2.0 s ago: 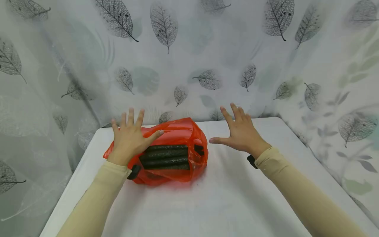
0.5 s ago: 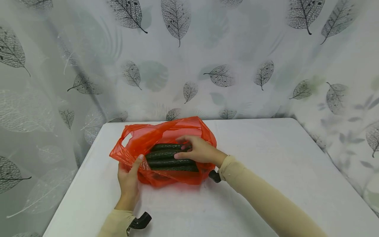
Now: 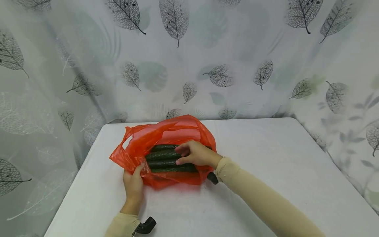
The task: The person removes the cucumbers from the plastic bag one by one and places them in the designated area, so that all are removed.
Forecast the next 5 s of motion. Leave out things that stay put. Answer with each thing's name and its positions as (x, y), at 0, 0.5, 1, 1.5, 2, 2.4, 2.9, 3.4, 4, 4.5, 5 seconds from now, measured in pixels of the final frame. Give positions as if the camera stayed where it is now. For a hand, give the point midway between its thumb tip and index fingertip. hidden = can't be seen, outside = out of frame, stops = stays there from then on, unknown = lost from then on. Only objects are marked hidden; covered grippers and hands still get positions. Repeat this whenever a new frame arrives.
dark green cucumber: (171, 163) (171, 163) (171, 163) (173, 166) (173, 167) (174, 167) (176, 158) (169, 153) (188, 118) (220, 100) (243, 120)
right hand: (177, 157) (178, 160) (179, 162) (177, 166) (179, 167) (181, 167) (187, 159) (179, 155) (190, 128) (224, 111) (246, 122)

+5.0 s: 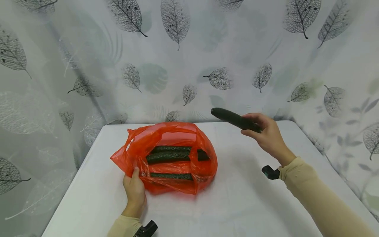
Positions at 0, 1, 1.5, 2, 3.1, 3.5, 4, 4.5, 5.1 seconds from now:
dark green cucumber: (242, 122) (257, 145) stops
left hand: (137, 164) (138, 163) (138, 166) (137, 165) (138, 166) (137, 167) (137, 171) stops
right hand: (244, 125) (259, 146) (259, 149) (259, 147) (197, 134) (176, 137) (167, 148) (168, 165) (168, 175)

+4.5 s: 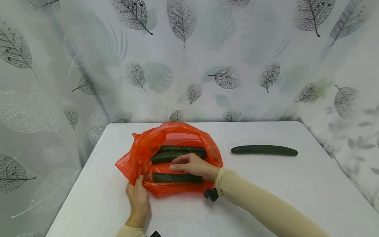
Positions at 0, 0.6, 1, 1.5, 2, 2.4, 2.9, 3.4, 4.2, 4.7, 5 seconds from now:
dark green cucumber: (178, 178) (178, 178) (177, 179) (177, 177) (178, 168) (177, 164) (186, 136) (221, 110) (241, 131) (255, 147) (263, 154)
right hand: (173, 166) (172, 176) (175, 180) (175, 178) (180, 170) (182, 166) (192, 144) (218, 120) (243, 136) (258, 150) (261, 157)

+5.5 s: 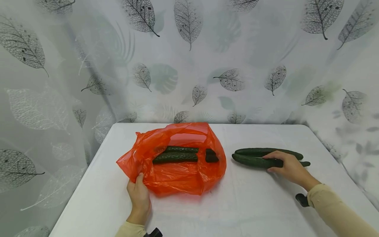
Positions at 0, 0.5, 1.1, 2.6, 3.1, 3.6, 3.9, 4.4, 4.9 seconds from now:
dark green cucumber: (184, 157) (184, 157) (184, 157) (184, 157) (184, 157) (184, 157) (176, 154) (176, 158) (177, 161)
right hand: (267, 164) (267, 164) (261, 160) (179, 151) (175, 148) (179, 153) (181, 154) (180, 159) (181, 164)

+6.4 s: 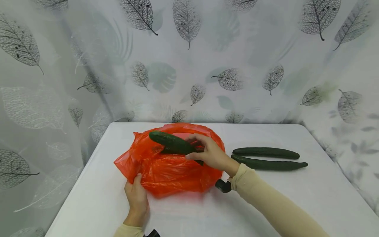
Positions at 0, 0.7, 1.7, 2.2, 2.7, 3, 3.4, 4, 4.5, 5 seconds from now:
dark green cucumber: (179, 145) (203, 115) (226, 122) (243, 145) (257, 160) (261, 164) (266, 169) (264, 169) (262, 169) (259, 169)
right hand: (186, 149) (204, 121) (234, 129) (250, 149) (262, 163) (266, 167) (269, 171) (267, 173) (266, 173) (261, 169)

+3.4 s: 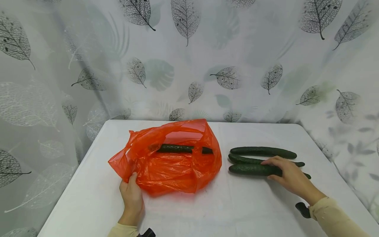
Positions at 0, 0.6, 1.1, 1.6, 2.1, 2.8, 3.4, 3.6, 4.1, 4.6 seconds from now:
right hand: (266, 171) (264, 172) (263, 172) (258, 169) (232, 156) (177, 153) (168, 142) (169, 143) (177, 144) (179, 150)

